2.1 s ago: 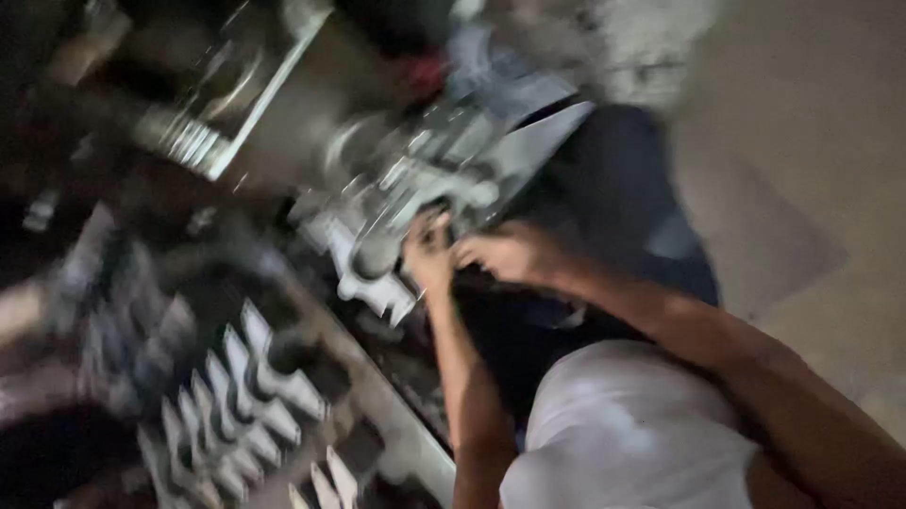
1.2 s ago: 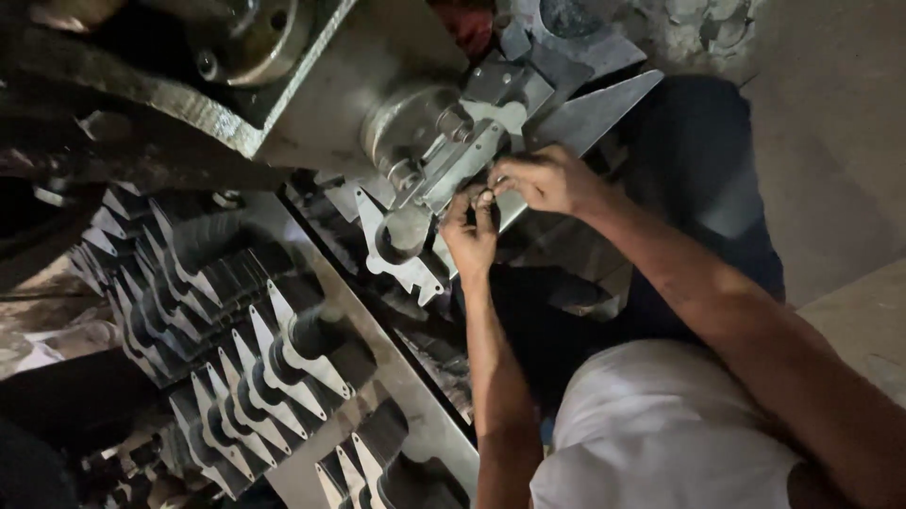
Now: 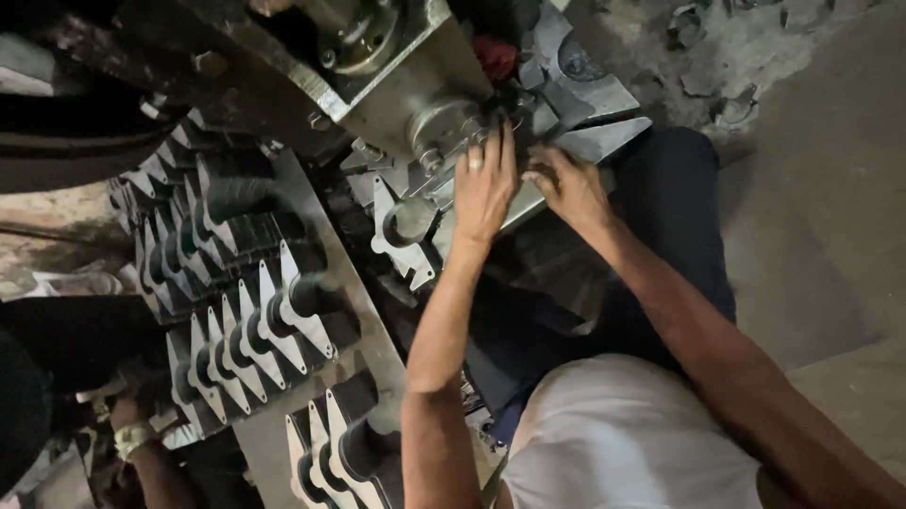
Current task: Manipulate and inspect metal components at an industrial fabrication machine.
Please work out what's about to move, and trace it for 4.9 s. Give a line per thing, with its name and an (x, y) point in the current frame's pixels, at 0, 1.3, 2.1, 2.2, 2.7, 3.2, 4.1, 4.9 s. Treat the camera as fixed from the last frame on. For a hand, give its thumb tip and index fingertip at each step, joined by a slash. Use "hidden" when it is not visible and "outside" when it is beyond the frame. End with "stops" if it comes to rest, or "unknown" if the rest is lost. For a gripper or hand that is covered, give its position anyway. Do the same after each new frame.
notched metal bracket plate: (498, 139) (505, 177) hidden hidden hidden hidden hidden hidden
notched metal bracket plate: (384, 240) (384, 240) (408, 252) (435, 231) (472, 210) (461, 205) (492, 180) (506, 171)
left hand: (509, 167)/(503, 122) (470, 204)/(471, 203) (390, 239)/(392, 252) (432, 235)/(430, 249) (471, 216)/(482, 227) (487, 231)/(489, 232) (503, 214)/(495, 207) (518, 226)/(516, 222)
right hand: (528, 173)/(533, 147) (535, 156)/(533, 149) (681, 65)/(651, 93) (608, 156)/(599, 156) (517, 217)/(517, 236) (508, 201)/(518, 217) (517, 233)/(505, 231) (529, 217)/(505, 210)

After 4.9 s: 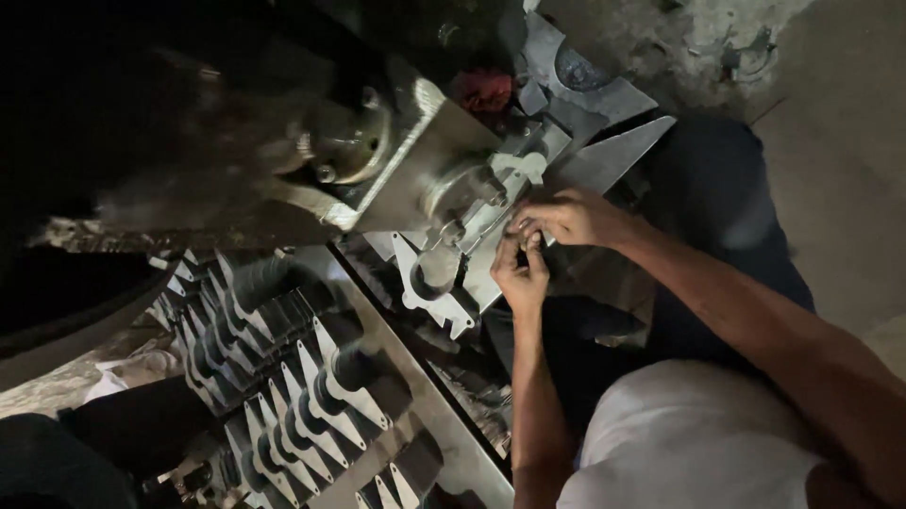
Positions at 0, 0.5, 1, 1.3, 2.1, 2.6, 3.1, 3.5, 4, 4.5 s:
notched metal bracket plate: (507, 187) (489, 174) (485, 199) (484, 199) (502, 207) (491, 206) (543, 267) (548, 279) stops
left hand: (532, 236)/(529, 232) (509, 205)/(498, 173) (495, 234)/(472, 232) (491, 242)/(482, 247) (486, 240)/(482, 240) (493, 329)/(465, 323) (497, 315)/(474, 313) (483, 347)/(466, 348) (493, 400)/(478, 405) (514, 327)/(499, 341)
right hand: (541, 225)/(515, 224) (526, 198)/(523, 171) (537, 187)/(530, 170) (534, 184)/(525, 171) (536, 177)/(534, 173) (530, 179)/(526, 168) (584, 229)/(575, 217) (575, 250)/(560, 237) stops

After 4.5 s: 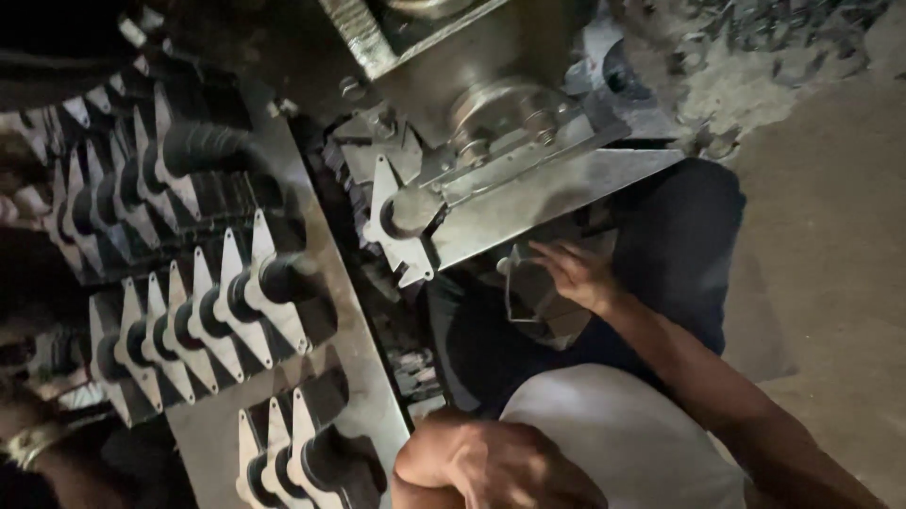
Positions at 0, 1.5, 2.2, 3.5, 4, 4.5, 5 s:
notched metal bracket plate: (377, 226) (430, 227) (419, 204) (515, 155) (506, 153) (523, 133) (486, 151)
left hand: (500, 304)/(482, 312) (467, 225)/(468, 230) (458, 221)/(463, 228) (490, 226)/(490, 221) (493, 222)/(489, 218) (476, 192)/(494, 160) (476, 204)/(435, 186)
right hand: (542, 258)/(535, 242) (511, 233)/(492, 248) (487, 204)/(483, 220) (502, 209)/(493, 202) (505, 217)/(479, 208) (510, 187)/(522, 158) (517, 191)/(516, 169)

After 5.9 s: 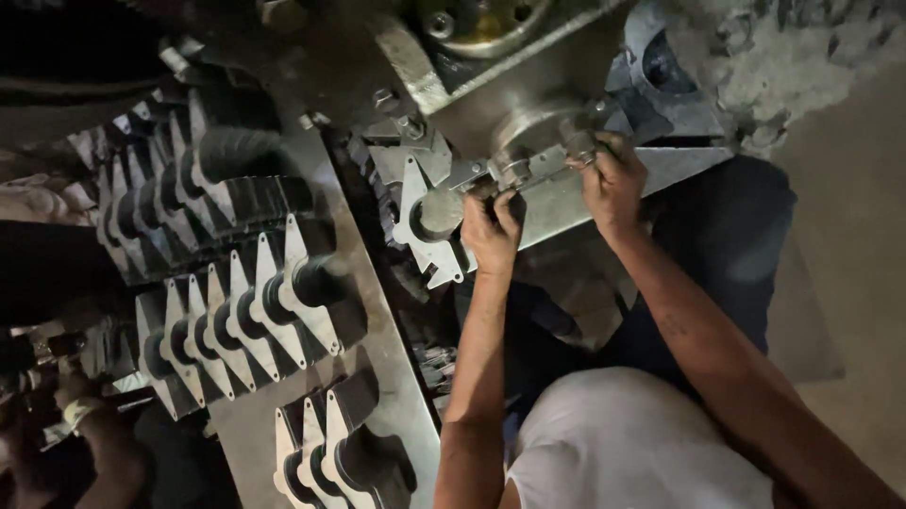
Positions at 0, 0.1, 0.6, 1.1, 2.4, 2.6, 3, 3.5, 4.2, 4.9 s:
notched metal bracket plate: (541, 167) (542, 165) (501, 167) hidden hidden hidden hidden hidden hidden hidden
notched metal bracket plate: (405, 226) (405, 226) (406, 221) (436, 224) (487, 188) (475, 212) (513, 164) (504, 170) (478, 157) (506, 171)
left hand: (501, 190)/(494, 187) (499, 190)/(492, 187) (383, 217)/(376, 226) (410, 218)/(414, 232) (483, 210)/(470, 189) (461, 203)/(462, 205) (502, 223)/(504, 221) (505, 231)/(501, 217) (471, 206)/(446, 191) (466, 201)/(457, 199)
right hand: (581, 152)/(579, 145) (577, 153)/(578, 147) (564, 147)/(581, 157) (540, 224)/(530, 237) (532, 182)/(518, 173) (546, 197)/(515, 202) (521, 208)/(507, 200) (510, 203)/(523, 156) (525, 187)/(528, 163) (549, 169)/(552, 154)

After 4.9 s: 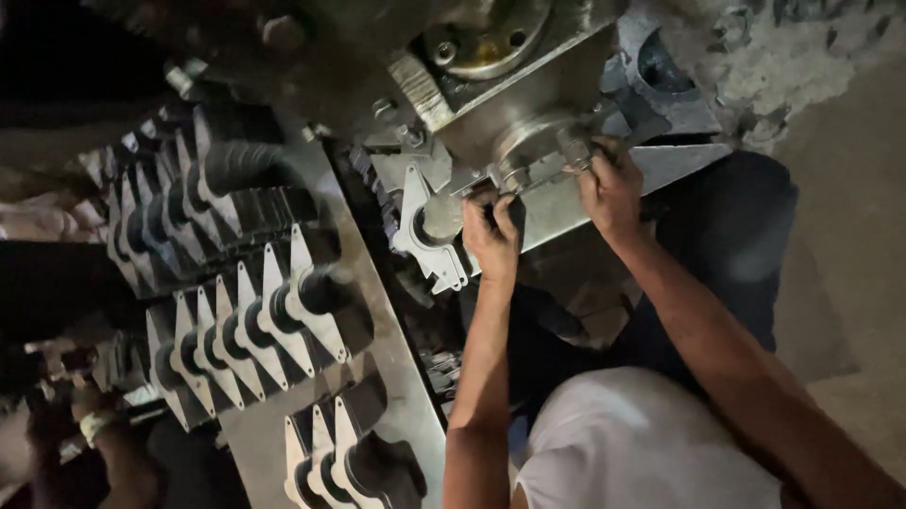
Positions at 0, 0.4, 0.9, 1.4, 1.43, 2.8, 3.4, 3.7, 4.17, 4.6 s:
notched metal bracket plate: (541, 170) (513, 181) hidden hidden hidden hidden hidden hidden hidden hidden
notched metal bracket plate: (405, 236) (405, 231) (489, 218) (482, 200) (482, 199) (536, 165) (546, 155) (536, 147) (522, 175) (519, 179)
left hand: (500, 201)/(491, 200) (400, 229)/(390, 248) (490, 205)/(495, 217) (503, 235)/(505, 245) (507, 235)/(507, 245) (513, 214)/(517, 208) (518, 222)/(529, 197) (506, 189)/(498, 168) (482, 202)/(474, 203) (483, 203)/(476, 200)
right hand: (582, 166)/(585, 151) (564, 165)/(570, 151) (539, 227)/(527, 236) (536, 210)/(535, 231) (536, 210)/(535, 231) (552, 204)/(538, 192) (550, 198)/(565, 159) (548, 190)/(561, 155) (561, 170)/(560, 154) (569, 168)/(574, 150)

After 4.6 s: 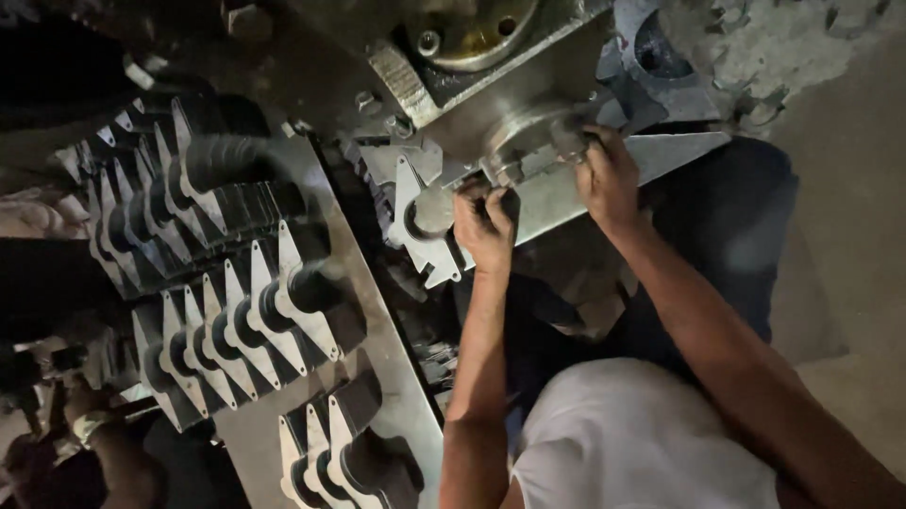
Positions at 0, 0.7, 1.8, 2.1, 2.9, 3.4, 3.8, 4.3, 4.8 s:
notched metal bracket plate: (401, 229) (416, 225) (487, 185) (510, 202) (521, 156) (527, 126) (503, 146) (516, 165) (516, 156)
left hand: (493, 191)/(486, 189) (404, 213)/(398, 228) (510, 207)/(482, 192) (476, 194)/(477, 194) (510, 218)/(505, 208) (520, 185)/(516, 164) (478, 197)/(470, 185) (477, 190)/(472, 186) (380, 215)/(365, 232)
right hand: (580, 155)/(584, 138) (705, 78)/(676, 74) (559, 180)/(544, 185) (572, 173)/(535, 179) (526, 199)/(532, 161) (544, 180)/(555, 142) (563, 160)/(552, 142) (554, 148)/(557, 133) (567, 135)/(571, 123)

